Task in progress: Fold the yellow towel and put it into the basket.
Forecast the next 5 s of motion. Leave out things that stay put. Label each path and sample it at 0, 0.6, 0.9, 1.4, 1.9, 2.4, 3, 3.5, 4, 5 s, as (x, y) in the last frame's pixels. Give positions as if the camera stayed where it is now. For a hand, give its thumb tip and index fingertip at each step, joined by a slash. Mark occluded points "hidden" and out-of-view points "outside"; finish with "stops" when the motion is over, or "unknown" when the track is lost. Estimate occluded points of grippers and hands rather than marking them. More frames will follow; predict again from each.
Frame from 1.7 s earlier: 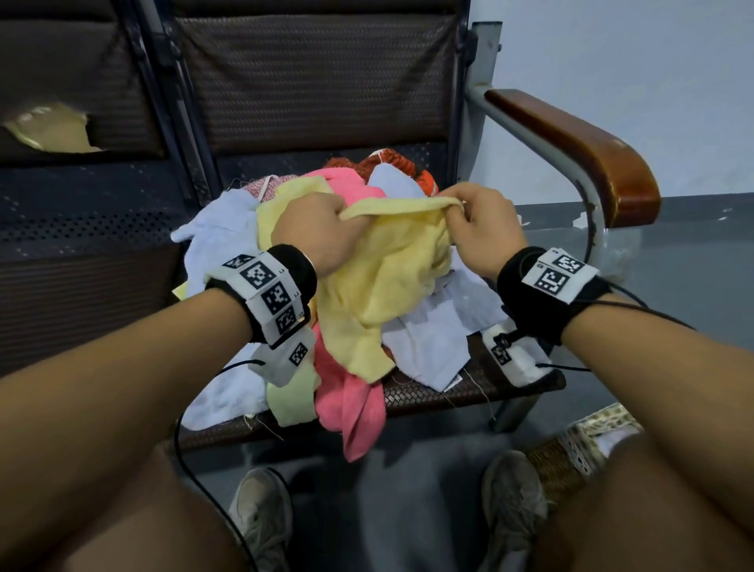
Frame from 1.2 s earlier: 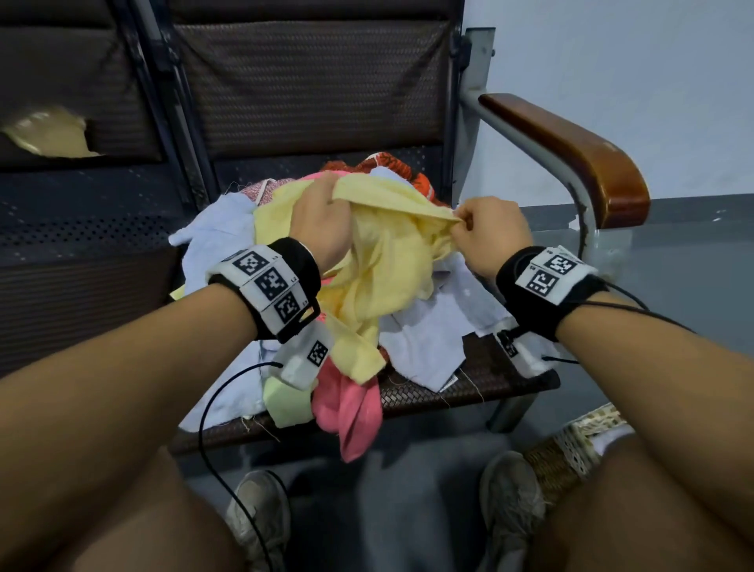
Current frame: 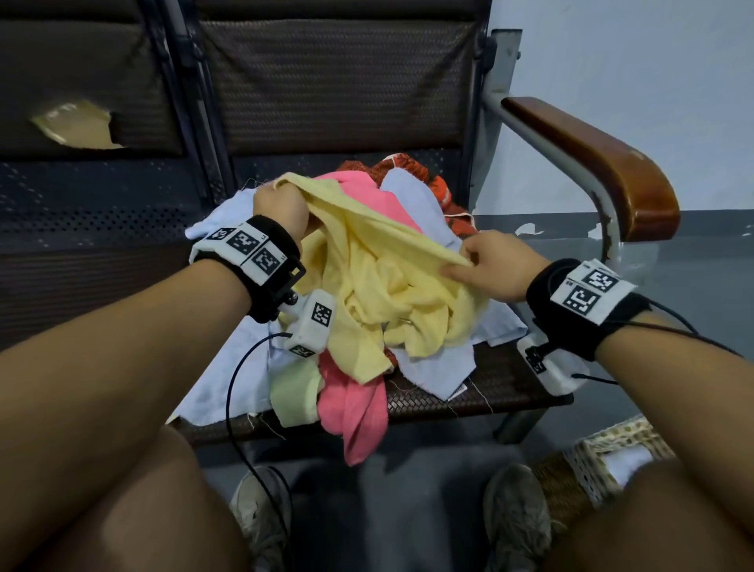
yellow towel: (377, 277) (378, 257) (364, 271) (375, 278) (404, 274) (401, 270) (423, 170) (426, 162) (446, 196) (472, 60)
left hand: (294, 188)/(302, 189) (356, 183)/(369, 177) (326, 174)/(343, 161) (262, 189)/(276, 171) (313, 217)/(304, 217) (286, 184)/(287, 203) (289, 15)/(283, 22) outside/(313, 4) (417, 47)/(439, 20) (405, 32)/(414, 33)
right hand: (441, 270)/(471, 274) (365, 277)/(398, 297) (380, 248)/(413, 277) (431, 294)/(470, 296) (476, 257)/(490, 268) (535, 253)/(517, 262) (587, 3)/(597, 69) outside/(555, 16) (512, 77)/(480, 69) (550, 43)/(546, 68)

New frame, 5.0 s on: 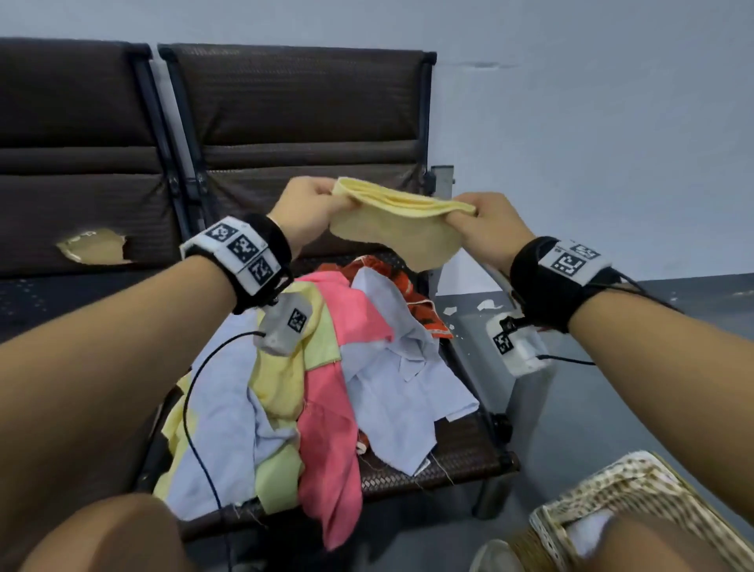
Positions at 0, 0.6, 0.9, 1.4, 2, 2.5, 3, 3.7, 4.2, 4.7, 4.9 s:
yellow towel: (401, 222) (386, 387) (388, 362) (383, 359) (391, 383) (387, 382) (419, 366) (712, 526) outside outside outside
left hand: (355, 206)/(362, 204) (350, 382)/(347, 387) (355, 316)/(352, 327) (361, 400)/(367, 367) (346, 352)/(333, 365) (356, 340)/(330, 384) (413, 340)/(404, 326) (671, 518)/(667, 514) unknown
right hand: (449, 212)/(447, 229) (431, 401)/(423, 402) (432, 335)/(434, 337) (399, 392)/(402, 382) (427, 370)/(435, 383) (409, 372)/(422, 382) (408, 371)/(416, 322) (735, 487)/(713, 480) outside outside outside

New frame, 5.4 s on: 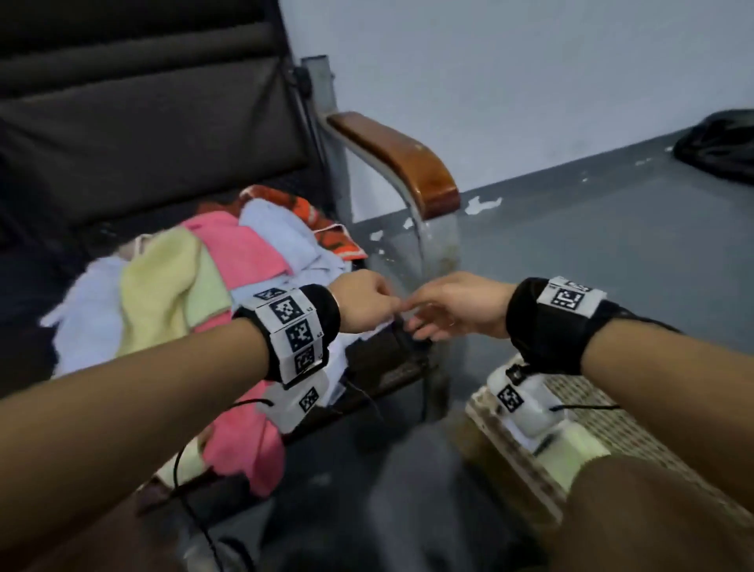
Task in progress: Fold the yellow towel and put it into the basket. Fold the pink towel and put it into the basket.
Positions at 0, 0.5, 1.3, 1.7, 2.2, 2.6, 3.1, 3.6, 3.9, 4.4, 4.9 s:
yellow towel: (155, 289) (155, 289) (206, 258) (239, 278) (246, 306) (247, 308) (255, 304) (245, 283) (240, 305) (231, 313) (227, 311)
left hand: (402, 303)/(392, 317) (170, 328)/(127, 302) (213, 292)/(197, 258) (218, 229)/(227, 248) (286, 270)/(266, 247) (192, 257)/(213, 223) (217, 252)/(224, 242) (167, 255)/(158, 237) (176, 252)/(194, 256) (142, 261)/(151, 276) (153, 247)/(164, 252)
right hand: (410, 299)/(404, 313) (216, 309)/(217, 315) (250, 229)/(232, 212) (271, 267)/(262, 244) (274, 247)/(269, 243) (296, 297)/(306, 305) (268, 262)/(260, 236) (299, 208)/(305, 209) (278, 257)/(245, 258) (252, 263)/(221, 250) (237, 345)/(264, 341)

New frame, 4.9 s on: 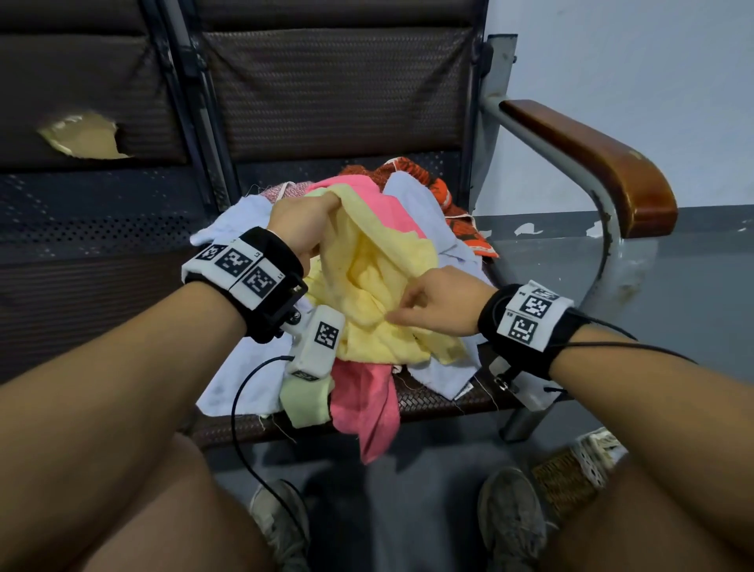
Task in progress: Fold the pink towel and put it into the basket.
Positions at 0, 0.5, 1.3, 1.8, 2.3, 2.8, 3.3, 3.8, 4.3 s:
yellow towel: (371, 277) (382, 261) (391, 268) (421, 205) (447, 153) (446, 177) (460, 196) (465, 229) (466, 134)
left hand: (337, 199)/(338, 207) (328, 212)/(322, 213) (296, 217)/(320, 202) (275, 109)/(310, 102) (325, 29)/(295, 39) outside/(332, 25) (431, 47)/(452, 32) (458, 50)/(445, 74) (399, 133)/(394, 113)
right hand: (388, 315)/(406, 317) (436, 224)/(442, 253) (472, 251)/(488, 274) (512, 145)/(544, 146) (568, 4)/(595, 53) (543, 30)/(538, 66) (500, 97)/(468, 84) (548, 112)/(577, 122) (529, 122)/(527, 147)

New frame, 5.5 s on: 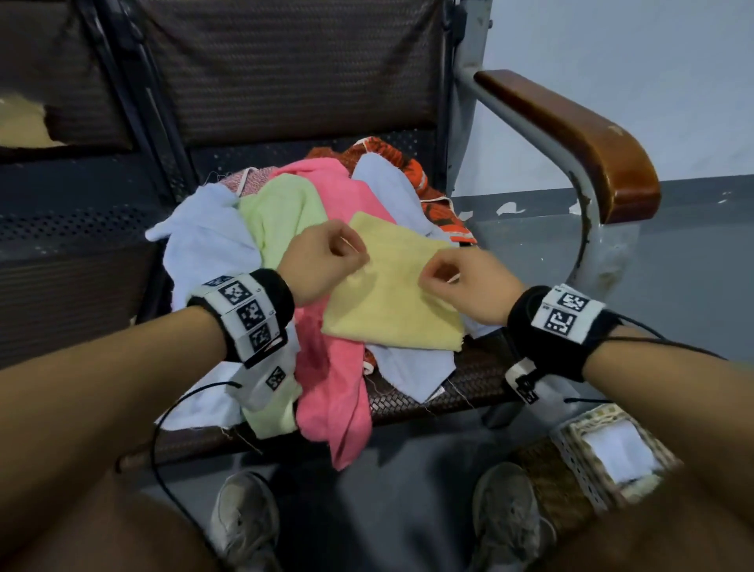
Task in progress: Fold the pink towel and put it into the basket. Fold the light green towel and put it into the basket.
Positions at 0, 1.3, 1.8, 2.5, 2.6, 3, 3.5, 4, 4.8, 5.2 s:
yellow towel: (395, 287) (404, 306) (470, 298) (701, 456) (675, 461) (618, 455) (626, 459) stops
light green towel: (280, 230) (280, 230) (280, 230) (280, 230) (280, 230) (280, 230) (280, 230) (280, 230) (283, 224) (350, 271)
left hand: (364, 258)/(361, 251) (377, 275)/(349, 297) (463, 236)/(449, 208) (669, 461)/(646, 444) (656, 453)/(633, 443) unknown
right hand: (422, 281)/(422, 279) (432, 299)/(431, 293) (459, 254)/(454, 233) (739, 438)/(729, 448) (707, 449)/(701, 451) (633, 441)/(627, 451) (684, 420)/(683, 439) (482, 277)/(471, 286) (320, 285)/(325, 300) (388, 224)/(372, 219)

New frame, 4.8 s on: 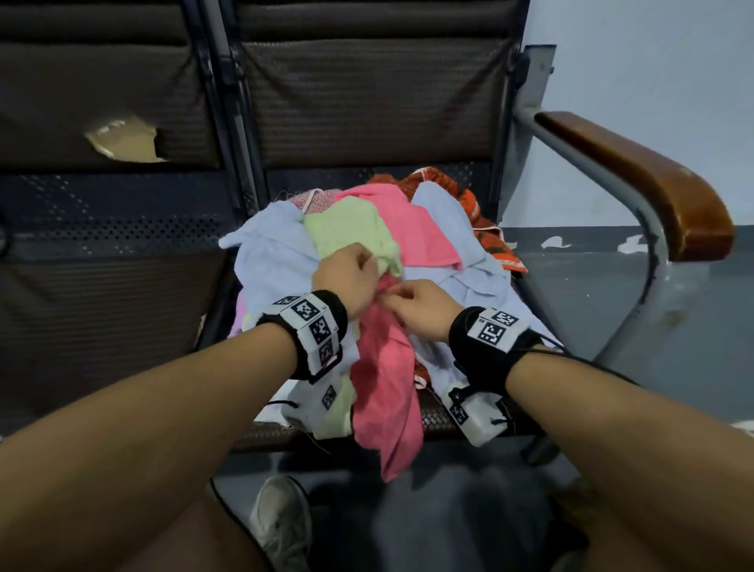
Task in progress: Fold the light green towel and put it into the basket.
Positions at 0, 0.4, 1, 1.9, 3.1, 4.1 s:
light green towel: (351, 242) (412, 289) (461, 315) (472, 319) (440, 294) (445, 308)
left hand: (374, 257)/(374, 264) (448, 250)/(446, 235) (508, 297)/(522, 270) (473, 283)/(452, 284) (410, 206)/(427, 210) (375, 225)/(400, 218)
right hand: (383, 300)/(385, 315) (454, 247)/(438, 242) (553, 271)/(540, 273) (526, 273)/(546, 288) (445, 294)/(447, 316) (456, 296)/(471, 293)

